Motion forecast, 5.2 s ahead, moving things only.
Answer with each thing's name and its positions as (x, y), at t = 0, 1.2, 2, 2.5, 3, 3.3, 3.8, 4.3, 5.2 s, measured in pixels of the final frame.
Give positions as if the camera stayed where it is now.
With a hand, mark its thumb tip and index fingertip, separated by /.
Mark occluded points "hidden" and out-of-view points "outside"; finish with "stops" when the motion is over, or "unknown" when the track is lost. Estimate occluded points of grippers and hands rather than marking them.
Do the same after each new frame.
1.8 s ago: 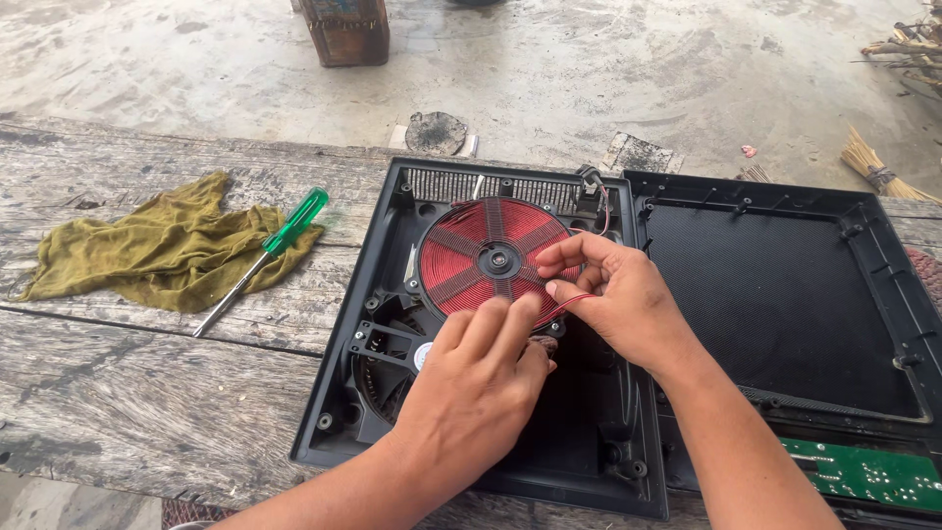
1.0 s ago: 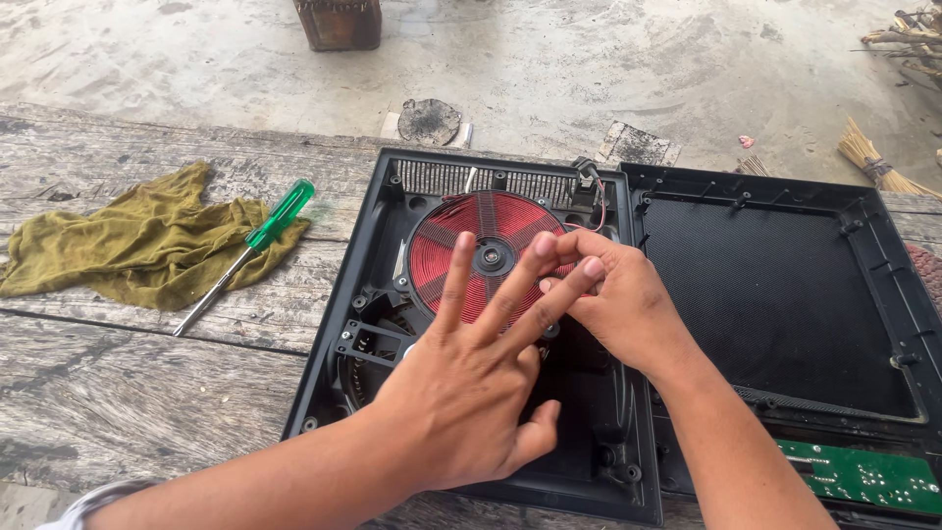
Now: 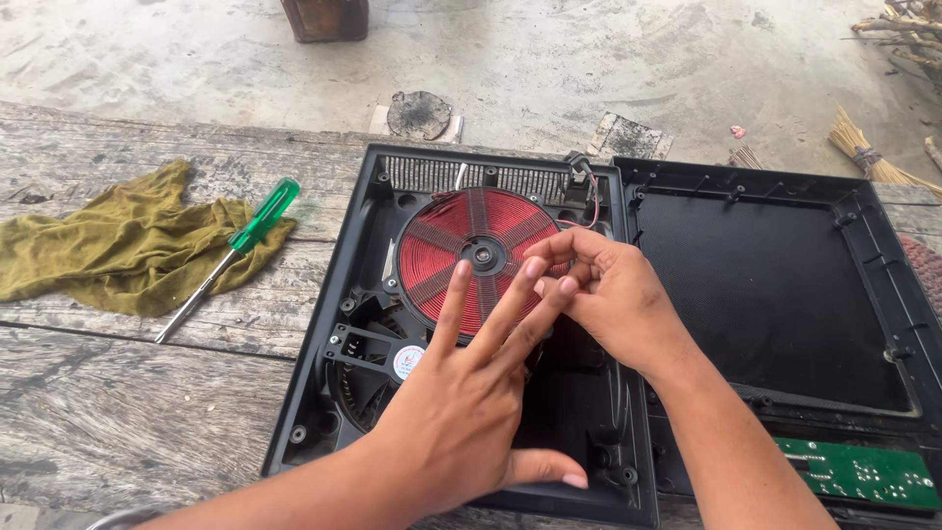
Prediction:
small brown cleaning rag: hidden hidden (511, 343) (527, 347) (513, 350) (511, 351) (501, 376) (499, 364) (477, 368)
left hand: (583, 480)/(493, 356) (590, 449)/(498, 344) (506, 418)/(497, 385) (506, 390)/(494, 385) (503, 410)/(507, 389) (502, 390)/(503, 382) (424, 423)/(433, 422) (466, 396)/(475, 380) (456, 392)/(438, 359)

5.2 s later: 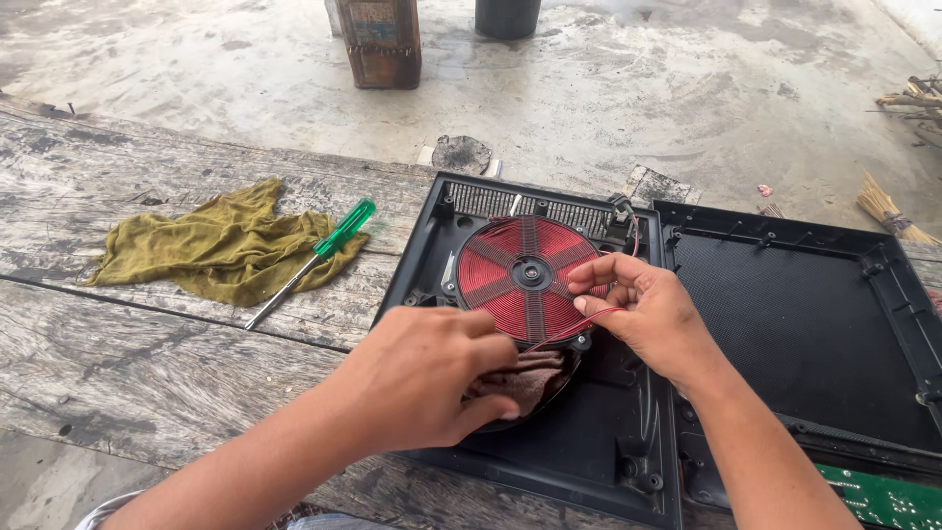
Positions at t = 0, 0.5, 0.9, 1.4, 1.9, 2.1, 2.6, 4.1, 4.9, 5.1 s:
small brown cleaning rag: (524, 380) (421, 247) (568, 393) (511, 403) (547, 373) (524, 382) hidden (429, 278) (472, 301) (478, 309)
thin red and black fan wire: (587, 319) (585, 321) (589, 320) (583, 324) (588, 317) (584, 319) (584, 311) (596, 344) (590, 365) (588, 375)
left hand: (504, 400)/(488, 369) (409, 249)/(412, 242) (548, 407)/(538, 389) (484, 417)/(484, 407) (612, 419)/(597, 398) (598, 409)/(574, 394) (635, 451)/(574, 385) (402, 266)/(417, 277) (484, 297)/(484, 299) (485, 302)/(485, 306)
right hand: (574, 302)/(572, 280) (575, 305)/(571, 283) (577, 306)/(573, 283) (572, 305)/(570, 283) (593, 310)/(594, 274) (581, 312)/(584, 283) (581, 314)/(583, 286) (604, 362)/(589, 294) (620, 384)/(606, 362) (616, 398)/(602, 380)

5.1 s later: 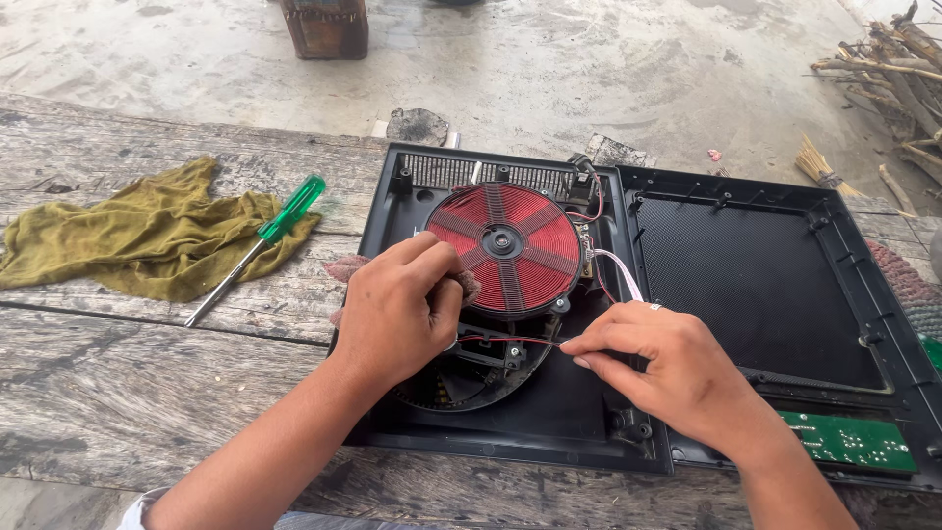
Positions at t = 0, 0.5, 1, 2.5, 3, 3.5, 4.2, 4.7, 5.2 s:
small brown cleaning rag: (442, 286) (442, 296) (454, 277) (458, 264) (572, 229) (582, 159) (420, 200) (456, 226) (441, 248)
thin red and black fan wire: (556, 344) (555, 348) (575, 360) stops
left hand: (448, 278)/(449, 282) (452, 296)/(455, 294) (452, 285)/(460, 265) (480, 308)/(511, 287) (606, 176)/(593, 166) (431, 160)/(428, 138) (401, 202)/(401, 147) (406, 202)/(411, 144) (404, 197)/(409, 138)
right hand: (585, 365)/(571, 349) (577, 369)/(569, 360) (586, 342)/(583, 325) (554, 251)/(550, 222) (618, 210)/(598, 174) (581, 137)/(586, 111) (436, 210)/(431, 207) (463, 212)/(477, 223) (437, 237)/(451, 244)

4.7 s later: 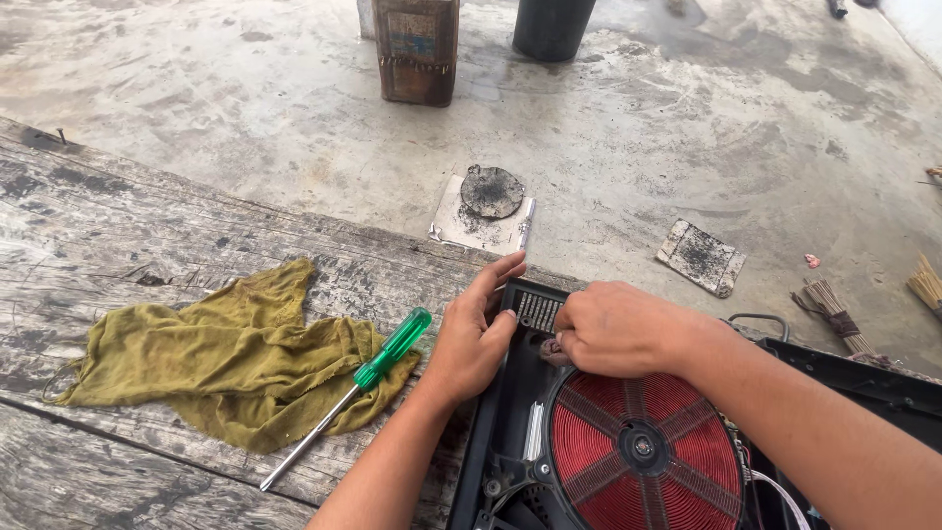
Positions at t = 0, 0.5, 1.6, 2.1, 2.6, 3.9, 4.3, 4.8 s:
small brown cleaning rag: (555, 350) (541, 383) (573, 306) (574, 315) (602, 313) (560, 313) (725, 304) (666, 329)
left hand: (505, 317)/(519, 253) (504, 312)/(519, 247) (490, 298)/(506, 238) (502, 303)/(508, 240) (501, 299)/(509, 235) (519, 275)/(514, 227) (520, 285)/(508, 235) (518, 299)/(510, 242)
right hand: (567, 340)/(578, 349) (541, 375)/(549, 376) (523, 346)/(526, 315) (540, 364)/(545, 356) (524, 374)/(542, 366) (590, 288)/(569, 285) (735, 330)/(722, 328) (674, 331)/(673, 328)

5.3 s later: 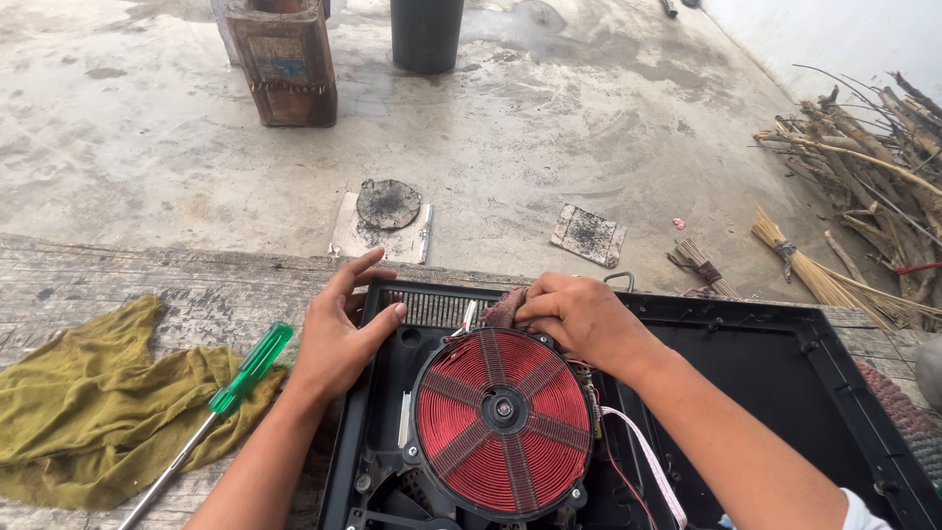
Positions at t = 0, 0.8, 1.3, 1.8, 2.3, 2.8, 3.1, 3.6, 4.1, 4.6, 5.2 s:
small brown cleaning rag: (506, 309) (505, 303) (503, 312) (402, 310) (452, 315) (436, 311) (525, 227) (530, 300) (474, 294) (459, 300) (592, 290)
left hand: (401, 311)/(379, 251) (405, 322)/(380, 248) (395, 293)/(377, 249) (374, 274)/(385, 253) (384, 273)/(382, 248) (386, 271)/(384, 244) (379, 268)/(379, 242) (392, 278)/(377, 244) (393, 278)/(376, 244) (394, 281)/(375, 245) (398, 296)/(371, 248)
right hand: (527, 329)/(521, 317) (532, 323)/(517, 308) (521, 331)/(511, 325) (422, 328)/(416, 320) (479, 305)/(467, 305) (438, 307)/(414, 305) (570, 167)/(544, 163) (525, 258)/(522, 238) (472, 302)/(467, 293) (477, 311)/(465, 301) (635, 245)/(617, 228)

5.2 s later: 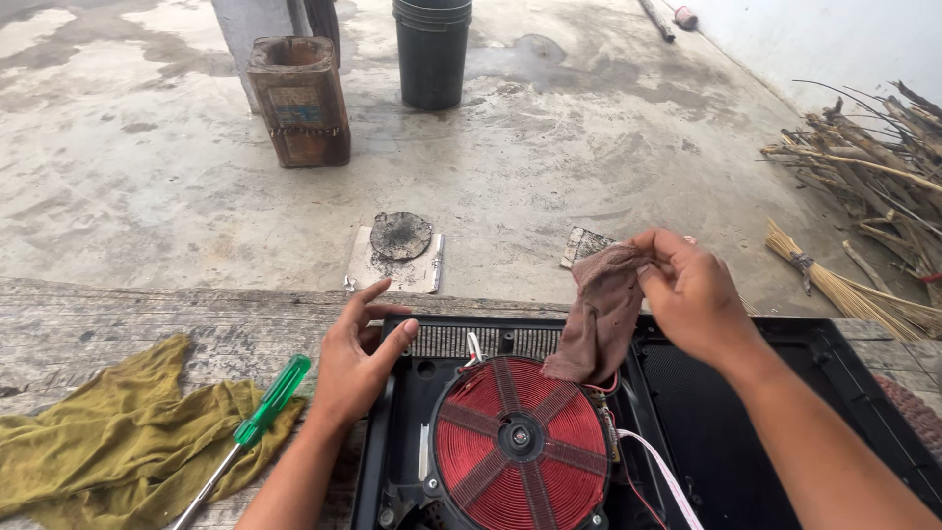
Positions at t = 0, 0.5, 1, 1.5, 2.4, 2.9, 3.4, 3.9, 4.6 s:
small brown cleaning rag: (601, 314) (641, 307) (527, 281) (541, 364) (545, 355) (526, 358) (528, 351) (539, 354) (462, 347)
left hand: (411, 326)/(385, 281) (415, 319)/(388, 284) (540, 255)/(541, 232) (532, 368)/(533, 352) (566, 367)/(519, 335) (538, 368)/(519, 330) (540, 357)/(527, 326) (533, 347)/(542, 329) (543, 391)/(557, 392)
right hand: (640, 267)/(621, 252) (702, 261)/(712, 246) (619, 335)/(627, 308) (588, 377)/(597, 330) (600, 381)/(600, 330) (595, 376)/(602, 306) (591, 379)/(602, 310) (593, 375)/(603, 314) (614, 359)/(603, 325)

